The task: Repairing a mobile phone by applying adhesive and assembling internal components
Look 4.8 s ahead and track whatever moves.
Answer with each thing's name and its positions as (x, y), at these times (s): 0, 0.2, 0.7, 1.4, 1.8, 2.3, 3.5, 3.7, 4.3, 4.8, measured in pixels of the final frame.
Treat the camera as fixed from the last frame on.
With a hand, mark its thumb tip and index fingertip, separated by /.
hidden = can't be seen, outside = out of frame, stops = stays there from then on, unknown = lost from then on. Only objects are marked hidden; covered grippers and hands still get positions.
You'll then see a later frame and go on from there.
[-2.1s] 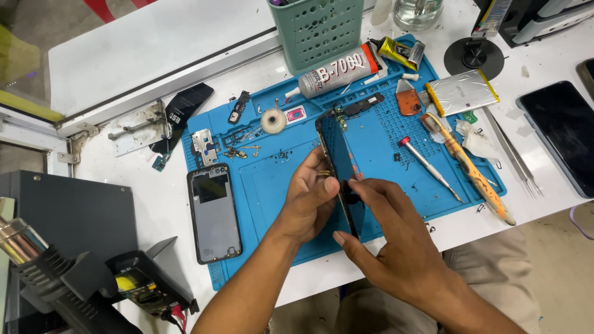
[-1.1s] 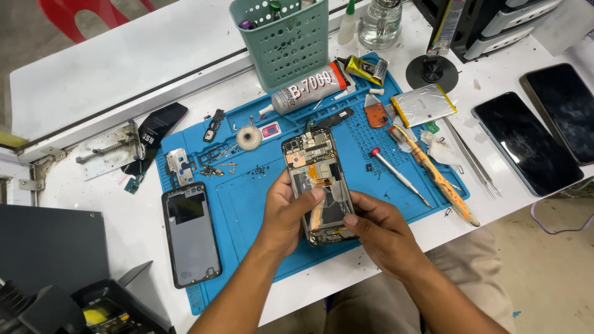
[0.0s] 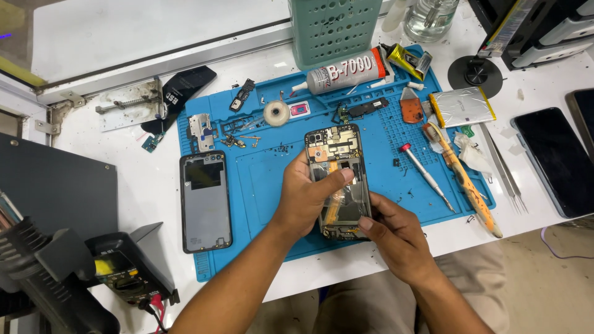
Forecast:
opened phone with exposed circuit board: (339, 182) (337, 182) (337, 183) (334, 185) (334, 186) (331, 190) (334, 191) (332, 194) (337, 192) (330, 194)
left hand: (351, 172)/(340, 152) (347, 166)/(340, 153) (341, 165)/(338, 152) (335, 158)/(335, 155) (337, 158)/(337, 152) (334, 164)/(329, 165) (338, 165)/(334, 164) (338, 168)/(335, 161) (342, 167)/(338, 164) (336, 175)/(331, 168)
right hand: (362, 219)/(349, 193) (363, 220)/(348, 196) (362, 220)/(347, 196) (358, 223)/(345, 202) (357, 224)/(343, 202) (351, 230)/(335, 211) (353, 231)/(338, 211) (350, 235)/(337, 223) (358, 232)/(344, 207) (351, 235)/(338, 218)

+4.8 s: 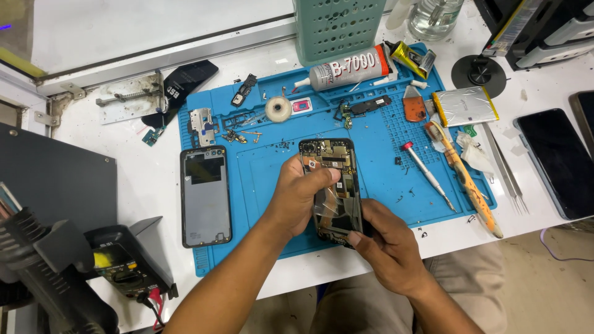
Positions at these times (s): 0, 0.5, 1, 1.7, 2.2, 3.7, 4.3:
left hand: (337, 172)/(332, 165) (330, 172)/(317, 175) (334, 173)/(316, 169) (331, 175)/(324, 176) (332, 170)/(329, 164) (334, 175)/(331, 173) (337, 175)/(322, 166)

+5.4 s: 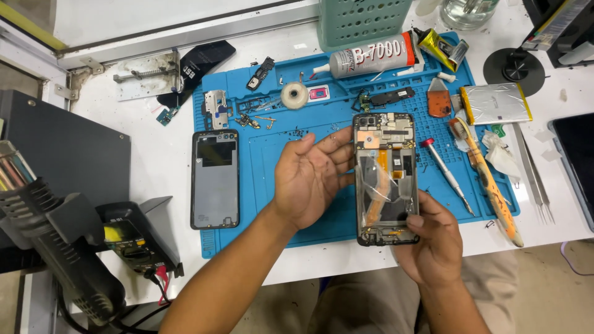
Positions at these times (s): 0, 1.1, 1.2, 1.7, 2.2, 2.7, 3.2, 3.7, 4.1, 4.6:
opened phone with exposed circuit board: (386, 179) (408, 178) (408, 178) (397, 181) (377, 193) (368, 199) stops
left hand: (311, 136)/(363, 128) (355, 159)/(360, 124) (352, 159)/(355, 119) (348, 166)/(349, 114) (363, 171)/(358, 132) (357, 172)/(350, 146) (355, 173)/(346, 148) stops
right hand: (410, 223)/(400, 187) (433, 220)/(415, 186) (432, 220)/(414, 187) (421, 228)/(412, 193) (398, 242)/(397, 206) (396, 247)/(398, 210) (393, 246)/(393, 213) stops

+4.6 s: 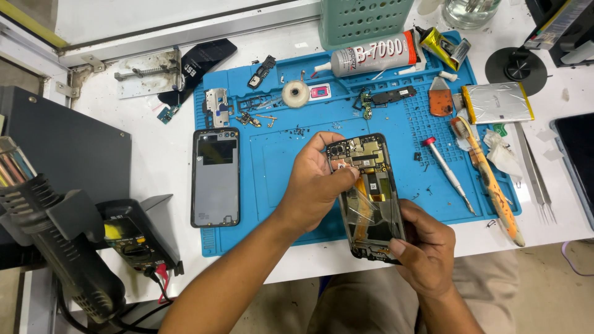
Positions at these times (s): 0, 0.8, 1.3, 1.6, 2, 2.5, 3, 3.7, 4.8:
opened phone with exposed circuit board: (367, 198) (370, 190) (370, 191) (371, 192) (375, 193) (393, 185) (400, 185) stops
left hand: (356, 170)/(347, 144) (353, 166)/(348, 142) (355, 168)/(348, 142) (355, 165)/(347, 142) (358, 167)/(349, 144) (314, 126)/(350, 128) (317, 132)/(316, 112) (293, 122)/(334, 105) (324, 142)/(324, 103)
right hand: (394, 242)/(393, 211) (407, 236)/(399, 195) (410, 238)/(398, 194) (411, 237)/(398, 195) (408, 239)/(399, 196) (418, 226)/(410, 184) (436, 225)/(419, 189) (437, 226)/(424, 187) (443, 227)/(427, 186)

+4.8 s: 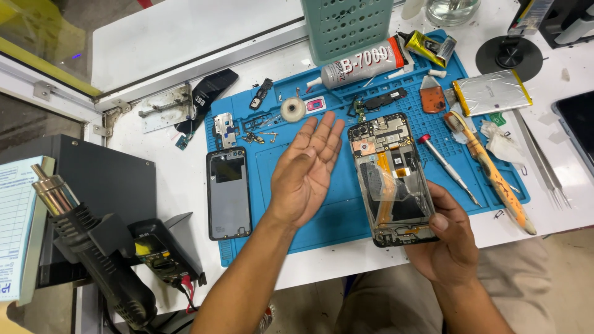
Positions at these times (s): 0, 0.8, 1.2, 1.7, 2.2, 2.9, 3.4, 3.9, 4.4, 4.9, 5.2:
opened phone with exposed circuit board: (394, 180) (389, 179) (382, 176) (381, 174) (360, 153) (366, 154) (367, 158) stops
left hand: (314, 152)/(314, 116) (374, 208)/(381, 155) (378, 203)/(378, 154) (372, 198)/(380, 159) (361, 181)/(360, 138) (372, 185)/(370, 149) (367, 186)/(368, 145) (368, 184)/(367, 143) (365, 185)/(366, 144) (367, 183)/(368, 142) (366, 186)/(363, 149)
right hand: (435, 221)/(418, 182) (421, 227)/(413, 184) (410, 227)/(405, 185) (408, 217)/(405, 181) (400, 198)/(405, 191) (405, 177)/(407, 183) (418, 183)/(419, 189) (415, 187)/(417, 192) (410, 189)/(419, 185) (409, 196)/(415, 187) (419, 195)/(415, 190)

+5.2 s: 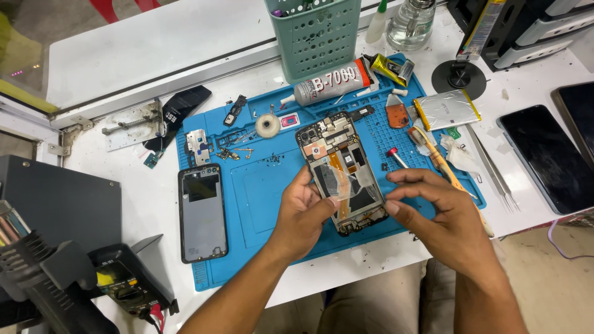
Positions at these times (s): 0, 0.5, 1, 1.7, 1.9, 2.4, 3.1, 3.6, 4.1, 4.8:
opened phone with exposed circuit board: (342, 173) (353, 187) (357, 190) (356, 192) (356, 192) (355, 193) (353, 190) (347, 183) (344, 175) (345, 175)
left hand: (340, 198)/(336, 163) (350, 208)/(354, 172) (352, 212)/(356, 180) (351, 212)/(355, 176) (351, 213)/(355, 177) (350, 213)/(359, 180) (347, 211)/(353, 181) (342, 207)/(345, 168) (336, 202)/(335, 157) (338, 199)/(335, 158)
right hand: (390, 205)/(386, 200) (389, 168)/(383, 159) (390, 168)/(387, 169) (387, 169)/(384, 171) (388, 171)/(384, 172) (386, 177)/(383, 170) (391, 191)/(385, 168) (388, 206)/(379, 179) (387, 213)/(381, 180) (388, 215)/(384, 182)

